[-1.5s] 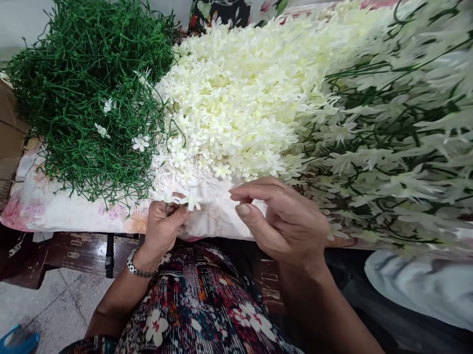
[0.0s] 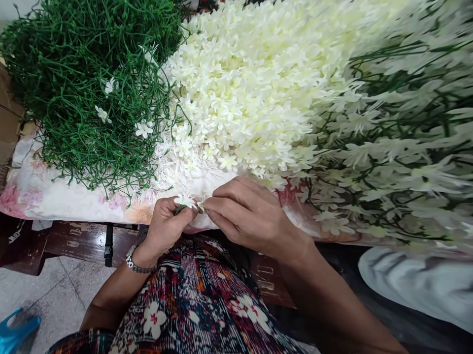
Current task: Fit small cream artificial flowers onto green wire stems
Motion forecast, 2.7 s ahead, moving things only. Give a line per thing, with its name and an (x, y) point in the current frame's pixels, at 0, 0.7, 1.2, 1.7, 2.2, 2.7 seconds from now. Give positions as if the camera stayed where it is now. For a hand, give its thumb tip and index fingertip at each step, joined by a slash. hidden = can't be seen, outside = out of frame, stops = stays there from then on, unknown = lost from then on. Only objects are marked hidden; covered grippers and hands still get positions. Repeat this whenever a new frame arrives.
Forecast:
green wire stem with cream flowers: (187, 205) (185, 207) (184, 205) (199, 216) (191, 210) (188, 202)
left hand: (196, 210)/(187, 220) (194, 209)/(184, 223) (194, 209)/(186, 221) (197, 214)/(201, 203) (186, 209)/(199, 205) (181, 202)/(184, 213)

